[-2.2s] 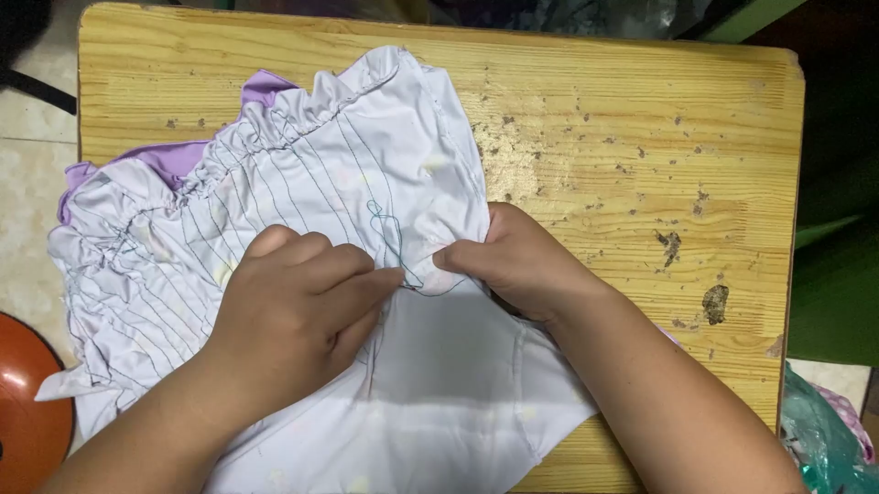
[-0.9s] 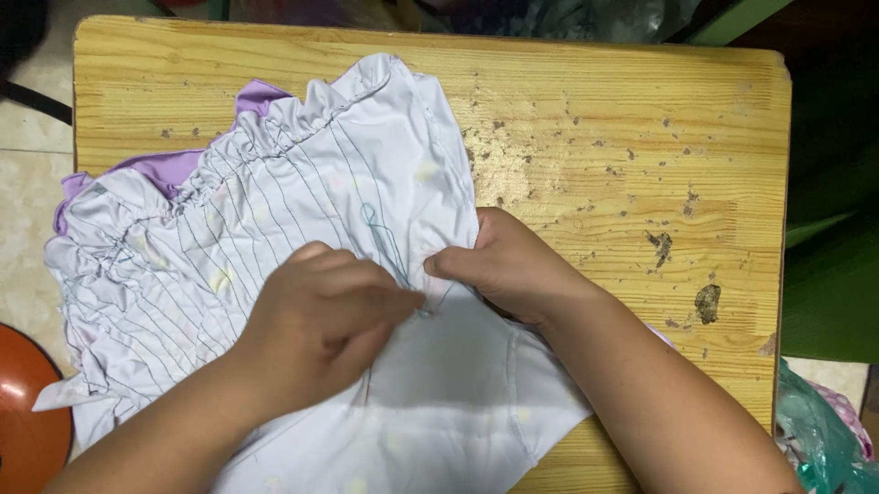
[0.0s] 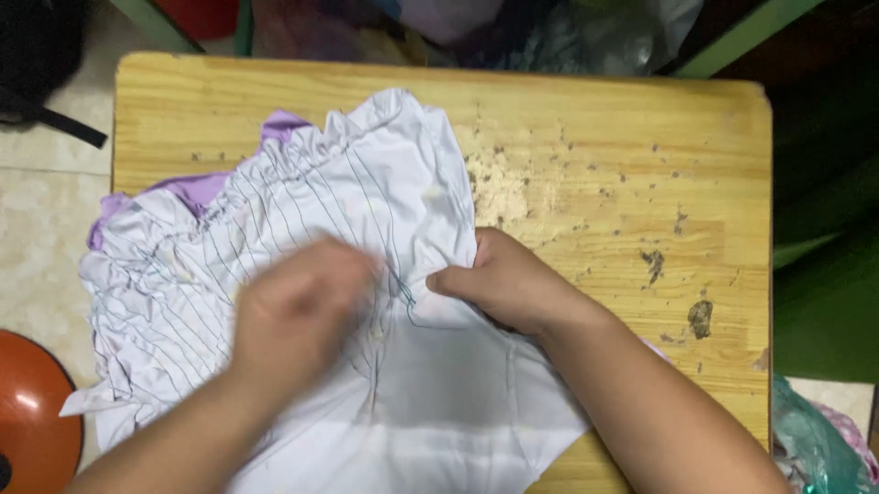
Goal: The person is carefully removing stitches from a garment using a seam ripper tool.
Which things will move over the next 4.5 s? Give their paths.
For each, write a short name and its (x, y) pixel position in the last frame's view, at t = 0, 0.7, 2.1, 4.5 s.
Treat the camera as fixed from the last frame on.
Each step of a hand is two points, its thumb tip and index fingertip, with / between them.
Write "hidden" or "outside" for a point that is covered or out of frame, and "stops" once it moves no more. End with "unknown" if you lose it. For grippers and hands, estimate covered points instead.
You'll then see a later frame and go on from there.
left hand: (355, 276)/(376, 279) (313, 219)/(320, 200) (395, 299)/(406, 278) unknown
right hand: (433, 283)/(425, 281) (426, 290)/(421, 284) (442, 263)/(428, 252) (439, 264)/(425, 258)

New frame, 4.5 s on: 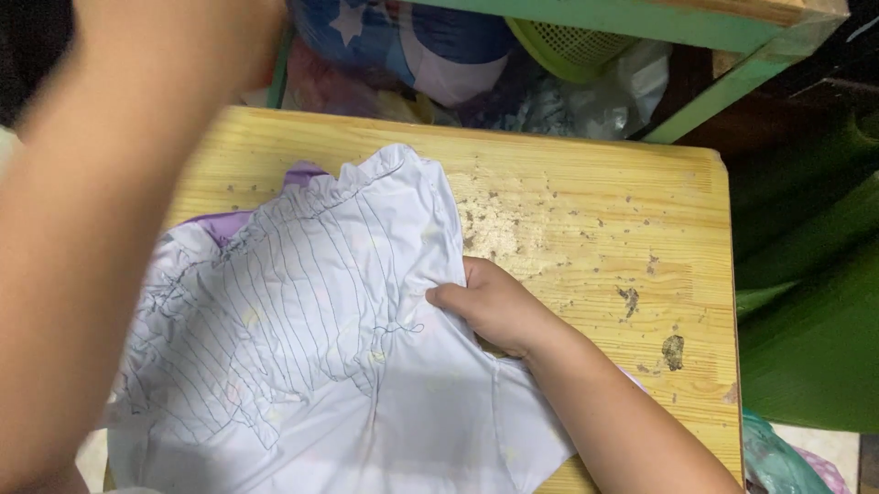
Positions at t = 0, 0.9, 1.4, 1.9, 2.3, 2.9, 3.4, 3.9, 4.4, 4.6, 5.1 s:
white-handled seam ripper: hidden (328, 303) (374, 344) (359, 306) (396, 323) (398, 325) (402, 333) (403, 322) (411, 330) (422, 337) (410, 328)
right hand: (435, 296)/(423, 290) (433, 296)/(423, 296) (433, 296)/(428, 299) (418, 331)/(407, 296) (426, 321)/(420, 296) (425, 320)/(418, 296) (424, 321)/(419, 296) (423, 318)/(419, 297) (425, 321)/(418, 300) stops

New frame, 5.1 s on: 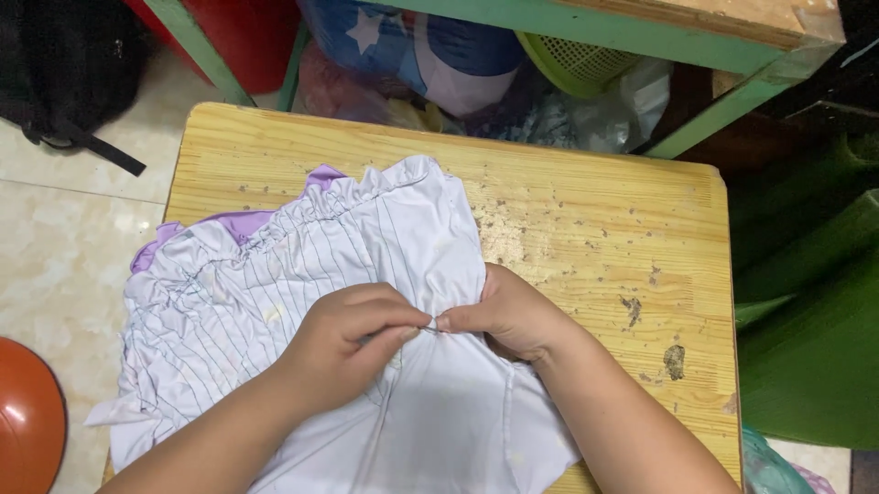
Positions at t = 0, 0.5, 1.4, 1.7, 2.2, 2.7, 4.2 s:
white-handled seam ripper: (423, 328) (416, 322) (405, 345) (366, 321) (359, 322) (378, 337) (396, 350)
left hand: (413, 328)/(429, 322) (414, 323)/(430, 320) (416, 325)/(419, 329) (395, 299)/(403, 306) (404, 312)/(400, 308) (403, 309)/(403, 316) (394, 321)/(399, 321)
right hand: (438, 329)/(423, 293) (435, 332)/(423, 307) (433, 328)/(426, 312) (430, 326)/(427, 306) (434, 324)/(427, 306) (435, 318)/(431, 308) (439, 313)/(425, 298)

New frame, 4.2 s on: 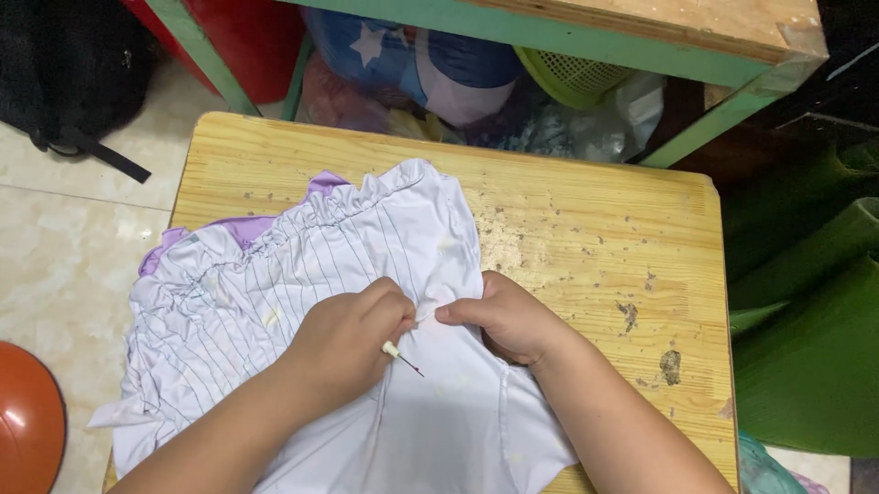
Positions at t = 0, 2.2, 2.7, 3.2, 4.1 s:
white-handled seam ripper: (396, 354) hidden hidden hidden (378, 326)

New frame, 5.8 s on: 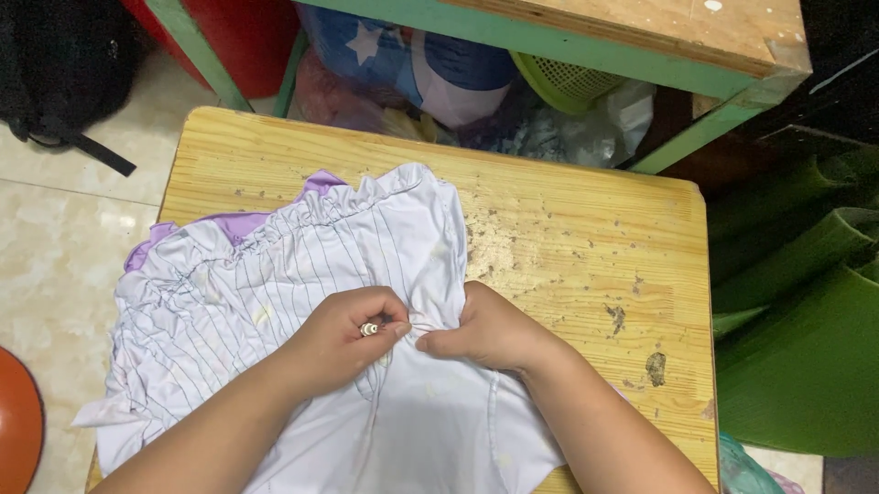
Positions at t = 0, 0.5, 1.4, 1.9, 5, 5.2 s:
white-handled seam ripper: (371, 329) (372, 330) (368, 339) (374, 348) hidden hidden
right hand: (424, 343)/(419, 322) (424, 342)/(419, 323) (431, 323)/(425, 301) (434, 330)/(428, 313) (434, 319)/(420, 310) (432, 314)/(418, 312)

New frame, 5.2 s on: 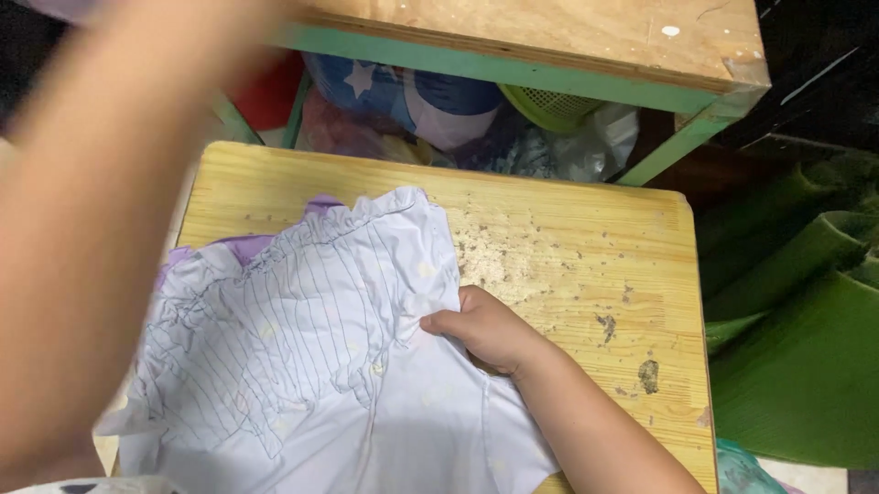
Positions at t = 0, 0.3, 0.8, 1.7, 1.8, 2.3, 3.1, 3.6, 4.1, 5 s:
white-handled seam ripper: hidden (383, 285) (350, 263) stops
left hand: (318, 12)/(314, 60) (396, 273)/(409, 258) (364, 256)/(375, 241) stops
right hand: (424, 324)/(412, 322) (430, 319)/(413, 313) (439, 309)/(420, 302) (436, 314)/(419, 308) stops

